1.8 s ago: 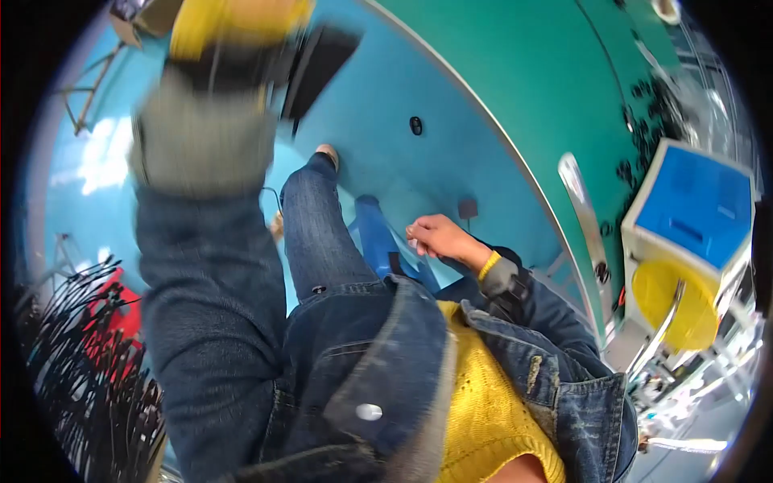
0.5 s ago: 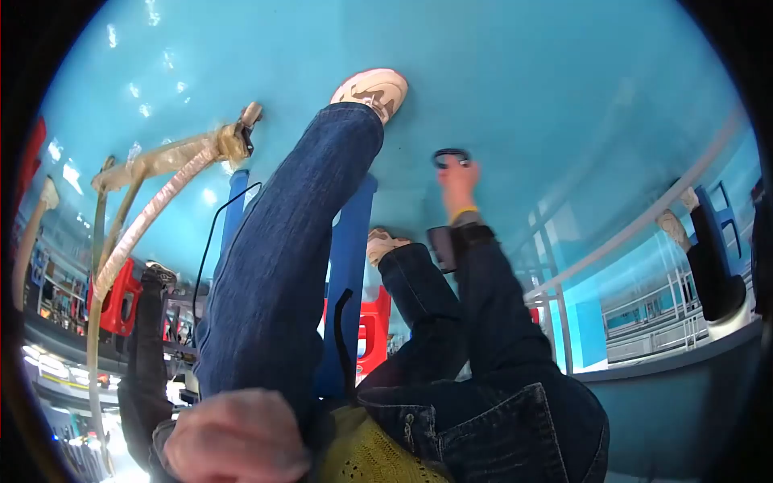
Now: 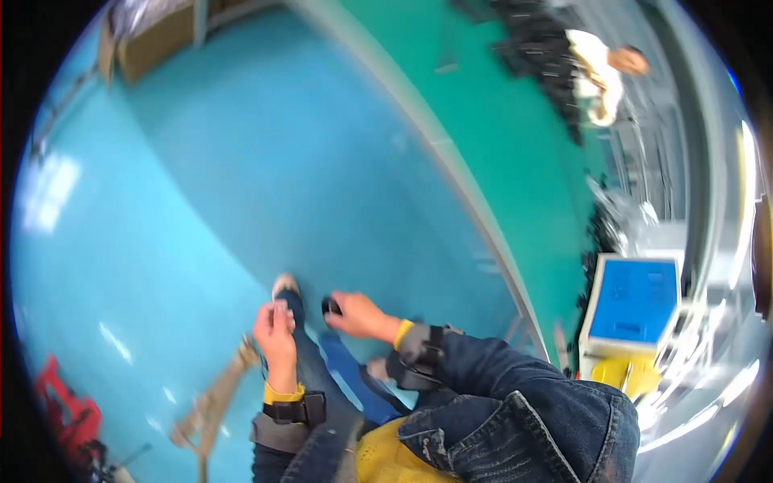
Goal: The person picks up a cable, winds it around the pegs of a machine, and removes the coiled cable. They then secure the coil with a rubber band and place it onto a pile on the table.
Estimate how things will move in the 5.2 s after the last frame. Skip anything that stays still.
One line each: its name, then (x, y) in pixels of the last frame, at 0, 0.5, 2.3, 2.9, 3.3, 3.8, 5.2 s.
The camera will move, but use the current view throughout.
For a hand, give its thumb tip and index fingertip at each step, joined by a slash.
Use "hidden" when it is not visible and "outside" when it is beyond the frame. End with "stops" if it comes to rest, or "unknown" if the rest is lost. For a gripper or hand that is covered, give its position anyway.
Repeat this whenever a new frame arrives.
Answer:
small coiled black cable: (330, 308) (639, 91) hidden hidden hidden hidden hidden
black cable: hidden hidden (498, 388) (603, 418) (618, 383) (626, 375) (612, 403)
left hand: (279, 306)/(285, 306) (348, 295)/(350, 298) (320, 421)/(299, 389) (607, 421)/(611, 417) (623, 384)/(625, 379) (625, 378)/(624, 370) (615, 413)/(624, 403)
right hand: (327, 318)/(337, 309) (610, 209)/(604, 190) (538, 419)/(542, 414) (590, 420)/(601, 420) (606, 389)/(607, 390) (557, 414)/(553, 411) (599, 405)/(601, 394)

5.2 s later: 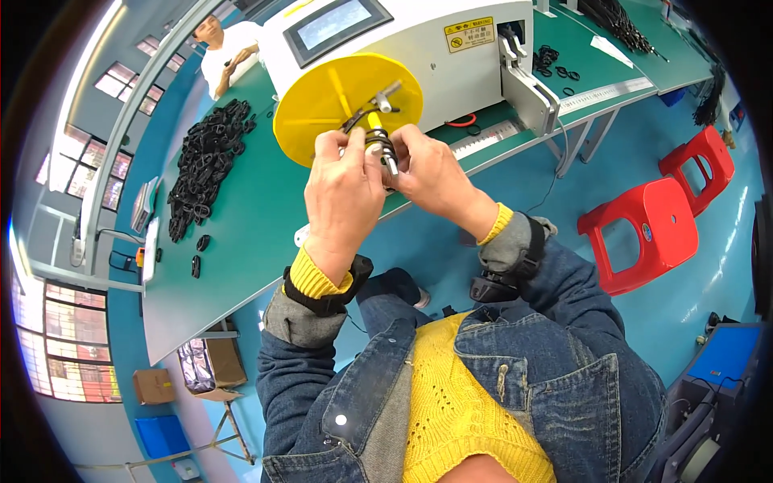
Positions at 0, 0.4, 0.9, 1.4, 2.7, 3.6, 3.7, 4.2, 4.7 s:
black cable: (379, 145) (376, 150) (377, 152) (386, 156) (430, 279) (429, 274) (430, 275) (424, 248) (405, 233)
black rubber band: (473, 129) (473, 129) (473, 129) (473, 129) (473, 129) (473, 129) (473, 129) (455, 171) (429, 229)
left hand: (372, 153)/(359, 134) (365, 166)/(340, 143) (367, 165)/(344, 128) (381, 172)/(367, 156) (449, 288)/(449, 293) (448, 287)/(445, 289) (450, 288)/(447, 289) (442, 264)/(445, 263) (426, 237)/(425, 242)
right hand: (375, 178)/(393, 147) (367, 169)/(398, 103) (363, 170)/(388, 114) (377, 172)/(388, 139) (432, 268)/(427, 257) (439, 269)/(432, 257) (443, 265)/(432, 254) (473, 134)/(476, 129) (434, 231)/(431, 238)

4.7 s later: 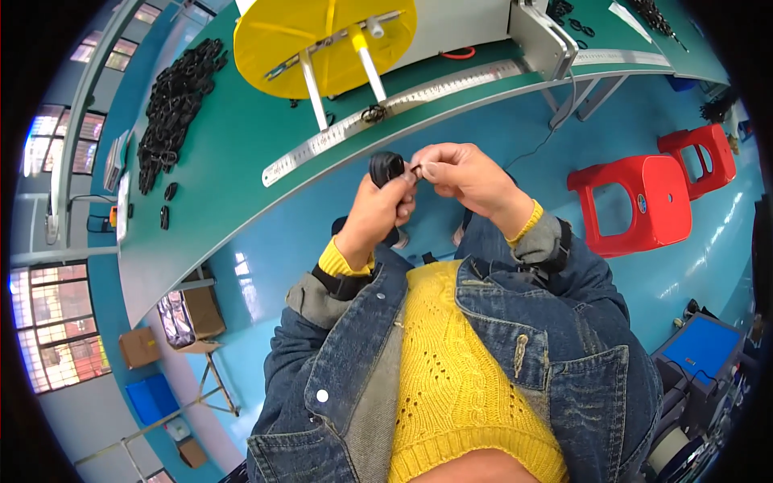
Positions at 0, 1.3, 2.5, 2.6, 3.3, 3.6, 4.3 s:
black cable: (386, 173) (396, 223) hidden hidden (359, 247) (337, 245) (305, 242)
left hand: (411, 178)/(409, 184) (422, 237)/(416, 237) (405, 250)/(407, 228) (407, 252)/(409, 230) (327, 230)/(382, 245) (394, 247)/(394, 241) (309, 256)/(325, 252)
right hand: (421, 171)/(417, 179) (413, 212)/(395, 194) (367, 214)/(378, 200) (362, 232)/(377, 214) (357, 245)/(370, 239) (356, 236)/(371, 219) (294, 249)/(310, 229)

